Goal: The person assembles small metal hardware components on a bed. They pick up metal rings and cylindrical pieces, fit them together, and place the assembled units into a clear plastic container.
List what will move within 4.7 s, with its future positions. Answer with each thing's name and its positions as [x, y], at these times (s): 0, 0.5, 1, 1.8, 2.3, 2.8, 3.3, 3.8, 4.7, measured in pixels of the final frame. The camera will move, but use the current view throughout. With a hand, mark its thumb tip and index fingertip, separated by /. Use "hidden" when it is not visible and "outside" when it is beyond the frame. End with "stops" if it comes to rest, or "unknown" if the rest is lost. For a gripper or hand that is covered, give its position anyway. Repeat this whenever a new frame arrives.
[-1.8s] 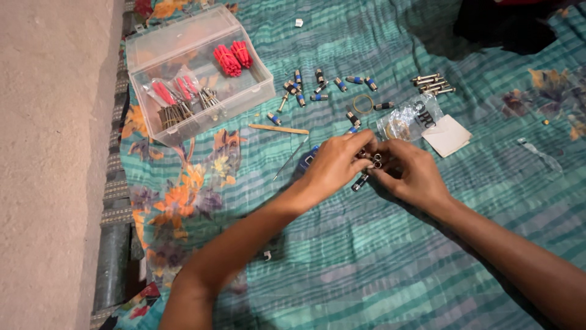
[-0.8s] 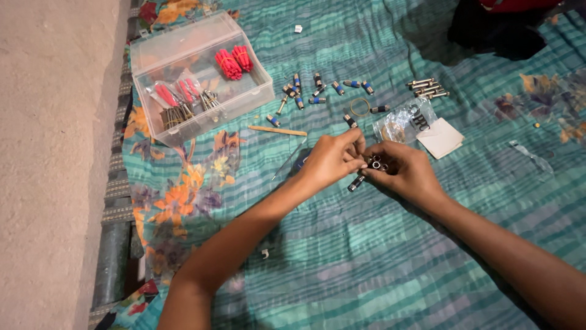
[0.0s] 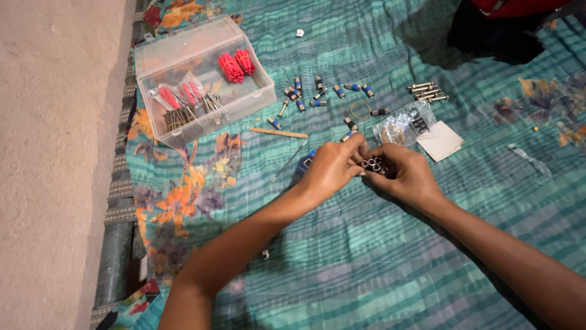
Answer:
black metal connector: [351, 124] [351, 124] [353, 128] [363, 164] hidden hidden hidden hidden hidden
black metal connector: [379, 112] [379, 112] [379, 112] [379, 112] [379, 112] [379, 112] [379, 126] [363, 161] hidden
left hand: [363, 168]/[361, 153] [359, 167]/[353, 146] [343, 127]/[346, 120] [356, 166]/[358, 160] [359, 167]/[357, 163] [369, 111]/[368, 108] [373, 133]/[371, 123] [357, 163]/[359, 155] [357, 172]/[357, 157]

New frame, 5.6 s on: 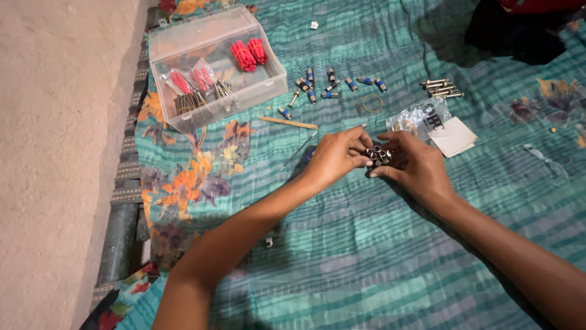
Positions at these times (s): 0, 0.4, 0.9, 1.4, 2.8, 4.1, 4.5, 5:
left hand: [369, 161]/[367, 146] [368, 159]/[376, 145] [367, 163]/[371, 148] [366, 164]/[369, 150] [369, 162]/[361, 141] [368, 104]/[367, 100] [369, 111]/[364, 104] [375, 114]/[371, 111]
right hand: [373, 173]/[382, 137] [373, 176]/[382, 137] [371, 178]/[379, 146] [370, 176]/[378, 149] [367, 171]/[374, 151] [366, 171]/[374, 148] [364, 174]/[371, 147] [386, 147]/[395, 118]

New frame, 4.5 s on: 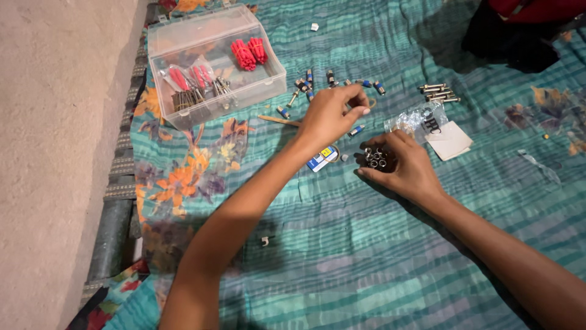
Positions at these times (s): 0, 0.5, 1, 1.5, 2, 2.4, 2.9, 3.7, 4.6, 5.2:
yellow rubber band: [369, 105] [376, 108] [406, 110] [417, 102] [406, 133] [410, 142] [372, 171] [370, 171] hidden hidden
left hand: [367, 110]/[363, 103] [373, 114]/[369, 110] [384, 105]/[383, 109] [382, 124]/[407, 116] [399, 131]/[405, 124] [387, 152]/[395, 148] [349, 173]/[354, 164] [356, 174]/[354, 164] [363, 167]/[363, 155] [362, 159]/[361, 152]
right hand: [361, 173]/[369, 146] [383, 147]/[393, 118] [441, 124]/[433, 133] [426, 123]/[419, 76] [405, 134]/[388, 101] [404, 152]/[406, 132] [391, 177]/[375, 137] [381, 173]/[372, 145] [372, 173]/[374, 155] [371, 173]/[373, 154]

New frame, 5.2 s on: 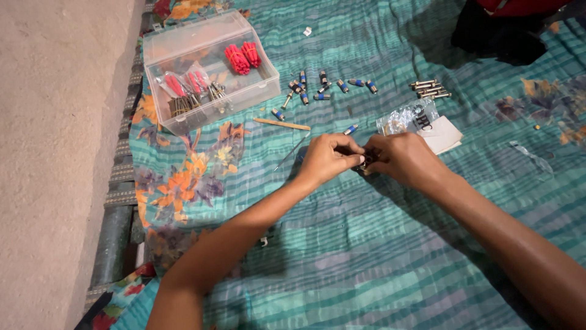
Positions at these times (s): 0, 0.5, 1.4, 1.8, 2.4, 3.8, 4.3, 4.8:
bundle of black metal connectors: [368, 160] [369, 156] [366, 156] [364, 156] [370, 151] [368, 146] [352, 130] [251, 70]
left hand: [360, 157]/[360, 151] [364, 155]/[363, 147] [362, 163]/[363, 151] [362, 167]/[362, 144] [362, 162]/[363, 153] [363, 159]/[360, 134] [257, 91]/[258, 85] [228, 106]/[235, 104]
right hand: [370, 171]/[371, 152] [371, 169]/[372, 149] [372, 168]/[375, 147] [374, 169]/[371, 146] [367, 170]/[365, 139] [382, 135]/[360, 138] [362, 133]/[353, 116] [257, 72]/[255, 67]

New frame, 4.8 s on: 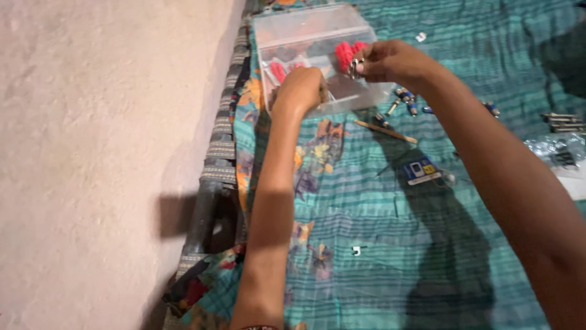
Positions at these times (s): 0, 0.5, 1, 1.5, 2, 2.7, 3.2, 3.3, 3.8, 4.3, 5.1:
bundle of black metal connectors: [356, 68] [339, 103] [344, 102] [349, 100] stops
bunch of black and blue metal connectors: hidden hidden hidden hidden hidden hidden [444, 90] [445, 90] [464, 128] [489, 174] [482, 173]
left hand: [316, 100]/[323, 99] [314, 114]/[317, 100] [375, 93]/[373, 96] [413, 89]/[414, 86] [402, 87]/[408, 83] [405, 97]/[403, 84] [414, 106]/[417, 91] [413, 105]/[417, 91] [432, 128]/[433, 109] [471, 181]/[474, 163] [472, 177]/[479, 157]
right hand: [361, 70]/[355, 64] [344, 106]/[341, 99] [457, 80]/[453, 74] [449, 95]/[449, 84] [495, 95]/[499, 87] [425, 92]/[430, 84] [436, 105]/[434, 83] [434, 105]/[431, 86] [460, 110]/[460, 103] [479, 187]/[484, 169] [478, 186]/[481, 164]

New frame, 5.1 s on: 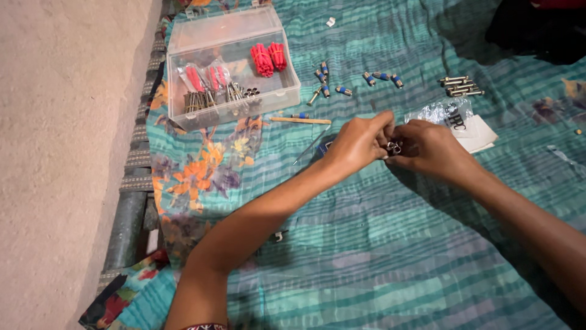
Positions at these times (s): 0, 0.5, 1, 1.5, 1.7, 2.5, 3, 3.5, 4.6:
blue-banded metal connector: [374, 130] [374, 130] [374, 130] [378, 130] [389, 138] hidden hidden hidden hidden
blue-banded metal connector: [300, 116] [300, 116] [300, 116] [300, 116] [300, 116] [349, 130] [383, 140] hidden hidden
blue-banded metal connector: [343, 91] [343, 91] [343, 91] [343, 91] [343, 91] [343, 91] [343, 91] [343, 91] [381, 134]
left hand: [385, 153]/[385, 133] [384, 145]/[386, 127] [380, 137]/[378, 121] [380, 135]/[381, 117] [384, 139]/[383, 123] [299, 108]/[302, 106] [378, 143]/[380, 134] [372, 137]/[375, 133] [374, 140]/[376, 131]
right hand: [394, 161]/[394, 140] [387, 157]/[396, 142] [390, 153]/[390, 141] [388, 152]/[391, 140] [385, 147]/[396, 130] [384, 151]/[386, 139] stops

